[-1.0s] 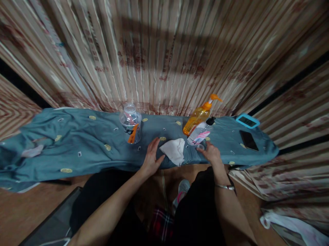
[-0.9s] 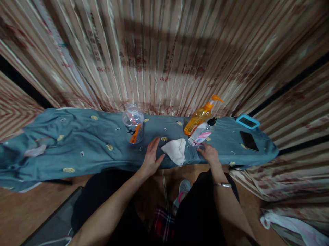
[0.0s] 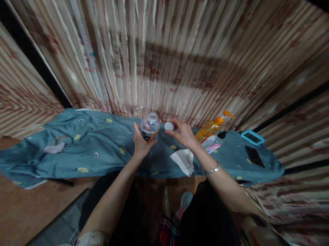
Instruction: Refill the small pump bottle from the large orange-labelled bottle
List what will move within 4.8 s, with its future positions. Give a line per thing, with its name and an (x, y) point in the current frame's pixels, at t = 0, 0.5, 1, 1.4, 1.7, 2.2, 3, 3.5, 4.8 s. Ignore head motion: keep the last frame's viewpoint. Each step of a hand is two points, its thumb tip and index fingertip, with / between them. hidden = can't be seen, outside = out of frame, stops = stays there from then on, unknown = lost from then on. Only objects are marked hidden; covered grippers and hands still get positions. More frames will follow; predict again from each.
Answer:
white screw cap: (169, 126) (162, 113) (159, 117) stops
white tissue: (184, 161) (184, 161) (184, 161) (184, 161) (184, 161) (184, 161) (184, 161) (184, 161) (170, 137)
left hand: (157, 140)/(135, 122) (156, 136)/(139, 120) (157, 138)/(142, 120) stops
right hand: (167, 132)/(167, 124) (163, 120)/(159, 110) (164, 121)/(157, 115) (157, 120)/(160, 117) (160, 123)/(157, 116) (164, 121)/(157, 117) (158, 122)/(158, 115) (153, 121)/(162, 118) (170, 129)/(169, 127)

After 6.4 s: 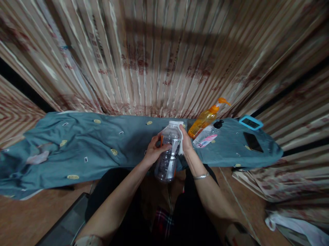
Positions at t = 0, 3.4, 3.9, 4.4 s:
large clear bottle with orange label: (168, 153) (159, 132) (154, 135) hidden
white screw cap: (174, 124) hidden (155, 119) hidden
left hand: (170, 145)/(165, 135) (161, 145)/(152, 127) (160, 145)/(149, 131) unknown

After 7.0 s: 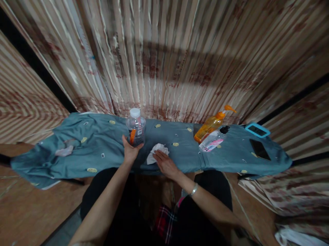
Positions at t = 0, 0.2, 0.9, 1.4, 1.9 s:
white tissue: (157, 152) (175, 140) (167, 150) (166, 150) (160, 155)
left hand: (143, 143)/(124, 133) (140, 149)/(122, 140) (133, 154)/(128, 144) (136, 161)/(136, 154) (142, 169)/(150, 158)
right hand: (153, 162)/(153, 155) (171, 148)/(171, 142) (161, 161)/(160, 154) (161, 161)/(161, 153) (154, 167)/(154, 158)

